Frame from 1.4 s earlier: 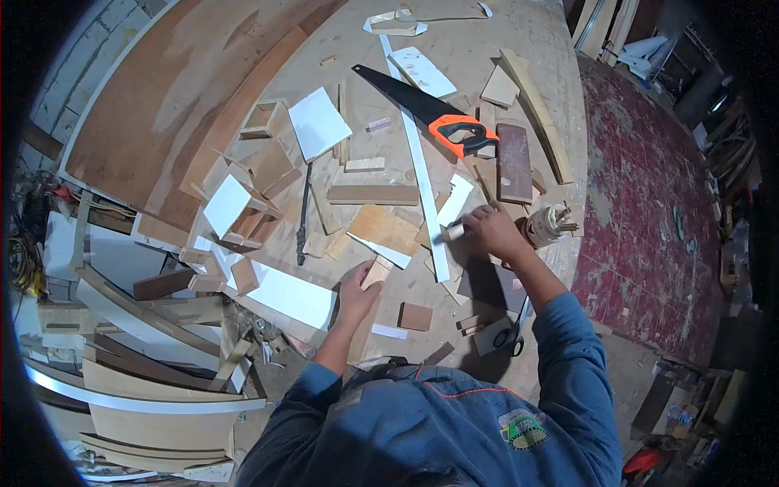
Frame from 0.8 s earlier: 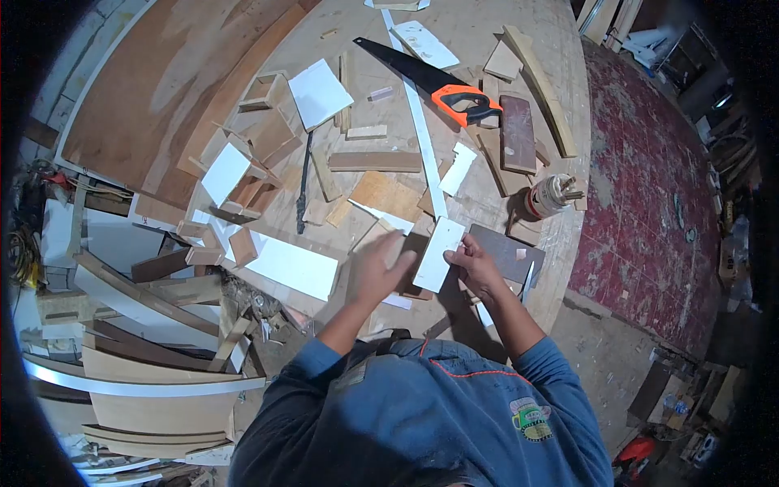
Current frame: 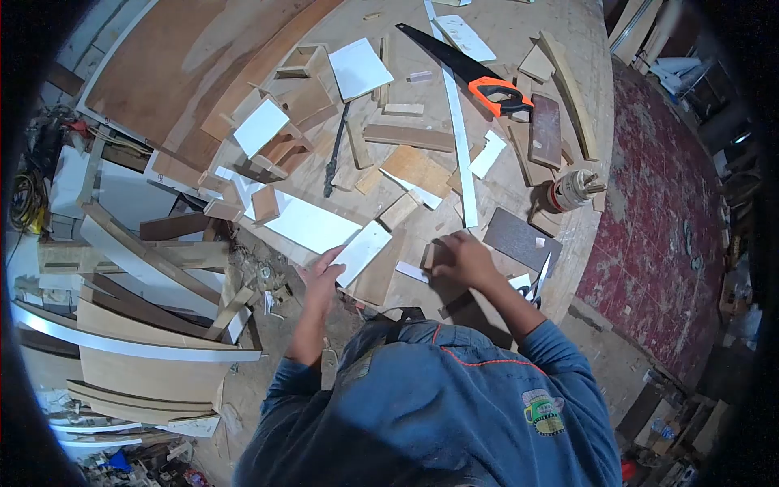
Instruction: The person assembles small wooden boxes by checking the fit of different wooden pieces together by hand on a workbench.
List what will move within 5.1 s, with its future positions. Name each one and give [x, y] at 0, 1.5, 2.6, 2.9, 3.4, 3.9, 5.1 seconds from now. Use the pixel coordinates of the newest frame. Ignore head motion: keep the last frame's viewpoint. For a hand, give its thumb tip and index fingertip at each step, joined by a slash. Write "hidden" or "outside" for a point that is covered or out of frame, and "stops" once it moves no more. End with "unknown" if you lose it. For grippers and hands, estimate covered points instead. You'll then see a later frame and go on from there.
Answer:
white-faced wooden block: [362, 253] [356, 213] [364, 240] [383, 262] [441, 271] [457, 272] [464, 270]
small brown square block: [436, 256] [481, 218] [486, 216] [479, 168] stops
glossy brown laminated panel: [522, 241] [522, 241] [522, 241] [522, 241] [514, 234] [506, 231] [503, 261]
left hand: [344, 266]/[348, 249] [332, 214]/[337, 203] [332, 231]/[343, 227] [351, 248]/[363, 245] [421, 263]/[426, 251] [437, 280]/[436, 246] [440, 279]/[442, 247]
right hand: [443, 264]/[446, 245] [422, 137]/[423, 130] [491, 242]/[495, 210] [525, 236]/[534, 217] [522, 264]/[531, 236] [527, 233]/[524, 223] [524, 255]/[519, 246]

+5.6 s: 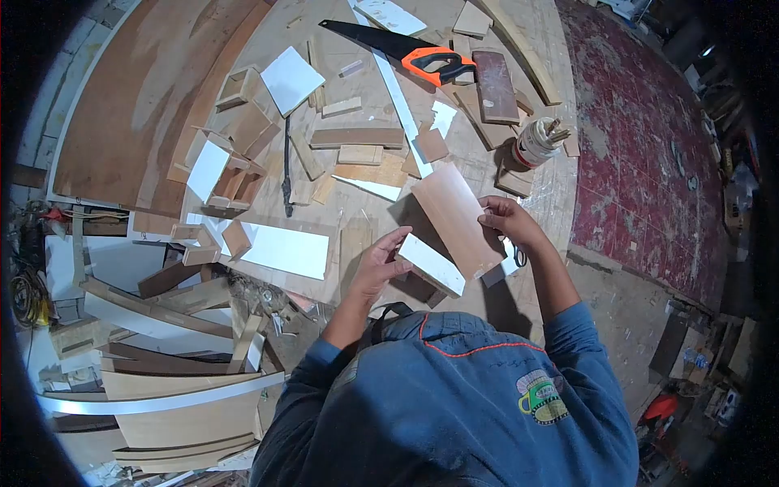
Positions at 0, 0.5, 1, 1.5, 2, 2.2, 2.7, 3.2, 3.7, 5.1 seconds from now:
white-faced wooden block: [432, 264] [399, 249] [417, 249] [418, 249] [405, 237] [412, 238] [387, 222] [358, 212] [420, 225] [430, 251]
glossy brown laminated panel: [459, 220] [465, 239] [455, 239] [443, 250] [441, 221] [447, 219] [411, 194] [369, 180] [429, 195] [446, 196]
left hand: [413, 266]/[409, 228] [371, 241]/[374, 219] [390, 238]/[395, 217] [389, 236]/[395, 209] [372, 229]/[379, 216] [379, 236]/[383, 226] [352, 228]/[352, 218] [327, 226]/[332, 215] [398, 241]/[389, 218] [415, 277]/[404, 247]
right hand: [481, 221]/[473, 213] [485, 237]/[476, 228] [479, 240]/[467, 226] [481, 248]/[470, 229] [526, 208]/[487, 219] [472, 260]/[461, 250] [474, 218]/[468, 211] [457, 292]/[450, 282] [483, 256]/[480, 245] [487, 221]/[492, 203]

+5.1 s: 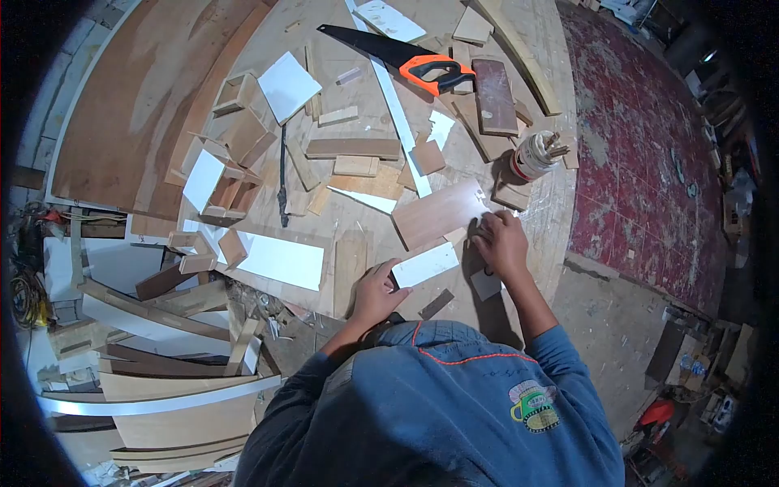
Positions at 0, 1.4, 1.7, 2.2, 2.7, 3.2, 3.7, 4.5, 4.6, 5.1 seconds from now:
white-faced wooden block: [425, 265] [421, 270] [447, 222] stops
glossy brown laminated panel: [441, 213] [458, 187] stops
flat tan wooden plank: [349, 272] [349, 272] [349, 272] [345, 283] [361, 263] [366, 248] [392, 247] [399, 258] [398, 257] [368, 247]
small lilac-white strip: [390, 286] [390, 286] [390, 286] [390, 265] [440, 241] stops
left hand: [409, 291]/[399, 261] [394, 291]/[390, 261] [368, 305]/[367, 274] [331, 309]/[325, 279] [351, 306]/[345, 269] [346, 293]/[340, 253] [335, 282]/[336, 281] [349, 250]/[355, 252] [350, 243]/[358, 242] [337, 222]/[335, 232]
right hand: [482, 236]/[488, 218] [443, 254]/[438, 247] [430, 292]/[439, 288] [381, 287]/[375, 265] [381, 272]/[397, 251] [353, 268]/[390, 229] [386, 280]/[404, 234] [400, 287]/[404, 240] [401, 286]/[405, 241] [384, 254]/[373, 222]

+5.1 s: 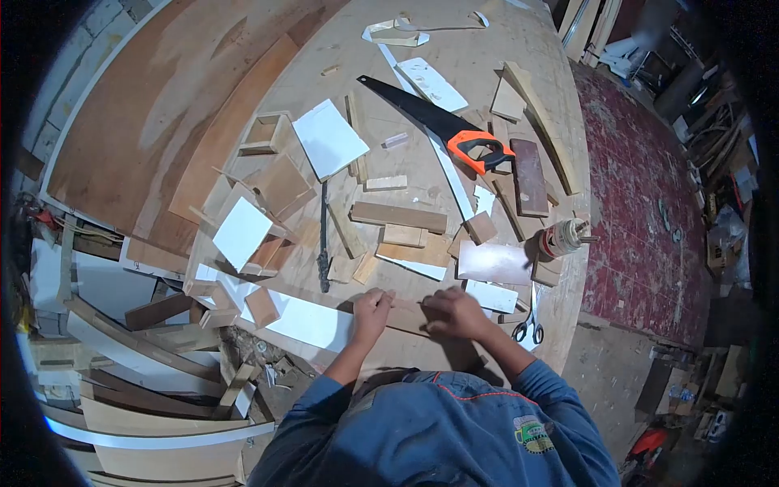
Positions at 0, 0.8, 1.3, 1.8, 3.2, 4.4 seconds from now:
pale thin plywood panel: [415, 252] [414, 254] [428, 252] [436, 284] [424, 316] [424, 310]
flat tan wooden plank: [411, 317] [425, 326] stops
left hand: [393, 296]/[389, 305] [400, 268]/[400, 252] [407, 274]/[406, 265] [420, 295]/[419, 294] [388, 344]/[400, 328] [312, 320]/[319, 314]
right hand: [438, 327]/[429, 298] [438, 266]/[436, 242] [464, 249]/[456, 260] [449, 288]/[442, 285] [456, 339]/[444, 322] [454, 305]/[447, 310]

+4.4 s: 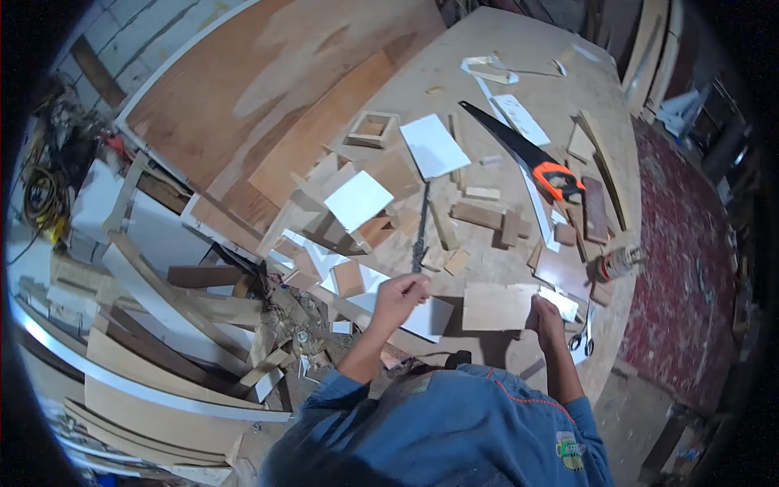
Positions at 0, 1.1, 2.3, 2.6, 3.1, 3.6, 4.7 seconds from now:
pale thin plywood panel: [500, 307] [489, 295] [489, 297] [489, 296] [489, 295] [509, 306] [543, 306]
plywood box with wide side panels: [326, 181] [326, 181] [328, 178] [328, 177] [309, 143] [402, 185] [519, 233]
left hand: [423, 283]/[428, 280] [306, 198]/[301, 199] [317, 184]/[316, 188] [311, 189]/[314, 192] [297, 164]/[306, 160] [366, 209]/[380, 202] [481, 253]/[495, 249]
right hand: [535, 297]/[527, 302] [513, 298]/[520, 298] [514, 299]/[520, 301] [513, 299]/[516, 297] [516, 298]/[521, 298] [548, 302]/[553, 286] [535, 302]/[537, 283]

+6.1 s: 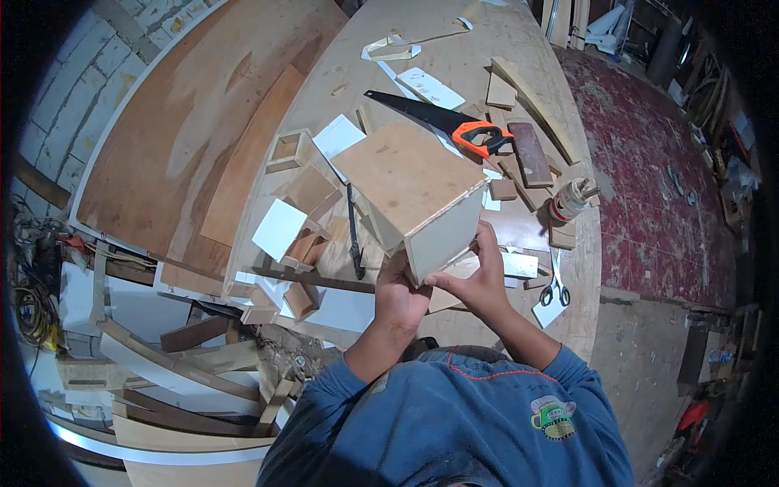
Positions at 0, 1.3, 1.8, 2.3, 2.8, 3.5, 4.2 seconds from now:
pale thin plywood panel: [453, 286] [453, 286] [460, 283] [488, 243] [497, 232] [514, 258] [518, 249]
plywood box with wide side panels: [414, 205] [400, 245] [384, 295] [421, 271] [414, 255] [411, 232] [451, 235]
left hand: [398, 251]/[409, 234] [381, 265]/[395, 254] [376, 276]/[397, 262] [406, 281]/[415, 266] [389, 275]/[404, 266] [395, 256]/[402, 245] [428, 249]/[425, 256]
right hand: [427, 278]/[459, 222] [469, 274]/[477, 244] [482, 269]/[481, 261] [513, 258]/[510, 246] [519, 260]/[511, 241] [530, 259]/[541, 246] [486, 247]/[476, 229]

